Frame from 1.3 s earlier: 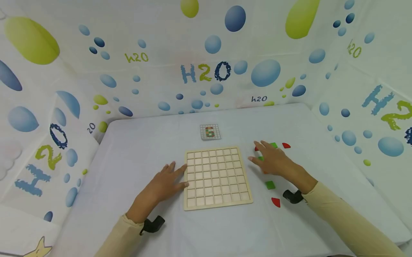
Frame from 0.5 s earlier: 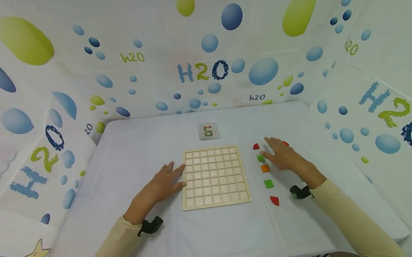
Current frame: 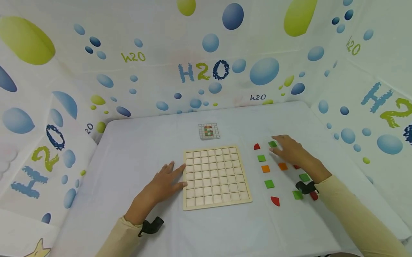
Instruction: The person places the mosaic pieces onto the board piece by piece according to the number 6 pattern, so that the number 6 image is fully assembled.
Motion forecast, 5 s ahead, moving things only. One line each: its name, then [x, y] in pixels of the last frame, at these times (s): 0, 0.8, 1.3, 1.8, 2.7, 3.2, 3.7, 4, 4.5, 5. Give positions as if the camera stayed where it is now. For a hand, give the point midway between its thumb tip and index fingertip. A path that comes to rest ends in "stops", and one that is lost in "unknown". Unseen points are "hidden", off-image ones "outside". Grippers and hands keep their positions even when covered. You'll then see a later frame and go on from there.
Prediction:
red quarter-circle tile: [286, 144] [286, 144] [286, 144] [285, 144] [285, 143] [286, 143] [272, 139] [258, 142] [237, 149] [226, 155]
right hand: [266, 144] [283, 146] [282, 146] [282, 146] [281, 145] [281, 146] [267, 142] [253, 145] [232, 153] [221, 157]

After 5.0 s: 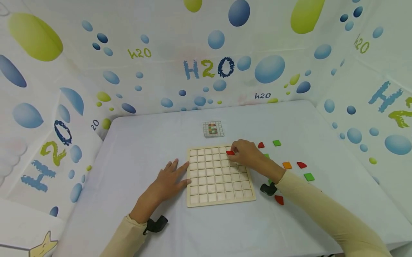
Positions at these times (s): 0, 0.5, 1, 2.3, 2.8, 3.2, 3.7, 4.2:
right hand: [225, 155] [220, 158] [219, 158] [226, 152] [251, 140] [270, 140] [275, 143] [274, 144]

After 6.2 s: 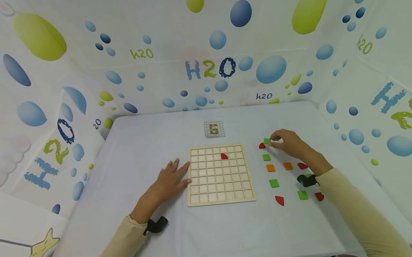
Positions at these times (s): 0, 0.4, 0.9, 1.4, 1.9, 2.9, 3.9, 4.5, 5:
green square tile: [267, 141] [257, 142] [245, 146] [232, 151] [224, 153] [216, 157] stops
right hand: [265, 143] [254, 144] [242, 147] [230, 152] [221, 155] [214, 158] [219, 152] [241, 142] [256, 145]

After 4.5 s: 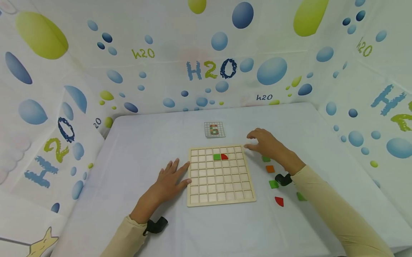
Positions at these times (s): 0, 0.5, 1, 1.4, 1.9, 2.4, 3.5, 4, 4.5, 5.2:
red quarter-circle tile: [262, 146] [262, 146] [262, 146] [262, 146] [262, 146] [261, 146] [226, 153] [213, 155] [210, 157] [209, 157]
right hand: [241, 143] [256, 146] [257, 147] [257, 147] [257, 147] [256, 148] [222, 154] [210, 157] [206, 159] [205, 159]

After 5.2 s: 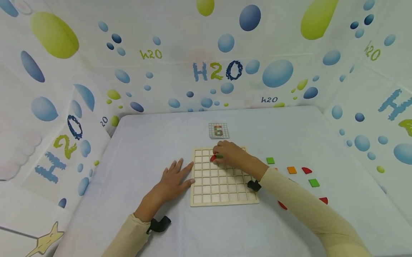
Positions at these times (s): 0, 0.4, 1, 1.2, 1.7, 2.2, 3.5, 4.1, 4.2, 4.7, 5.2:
green square tile: [270, 161] [270, 161] [270, 161] [270, 161] [270, 161] [270, 161] [271, 160] [270, 160] [268, 160] [253, 157] [234, 160]
right hand: [209, 160] [207, 161] [212, 160] [220, 156] [247, 149] [265, 155] [268, 162] [267, 161] [265, 161] [251, 158] [231, 160]

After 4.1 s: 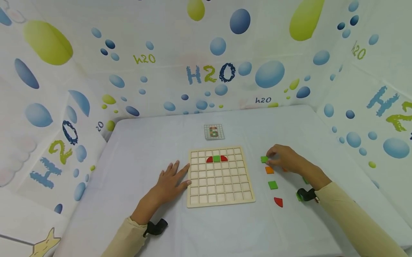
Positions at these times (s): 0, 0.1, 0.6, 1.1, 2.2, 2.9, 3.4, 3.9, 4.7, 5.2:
green square tile: [265, 159] [263, 159] [247, 157] [229, 160] [211, 165] stops
right hand: [261, 160] [260, 160] [245, 158] [226, 160] [208, 167] [206, 168] [206, 168] [208, 166] [242, 152] [260, 157]

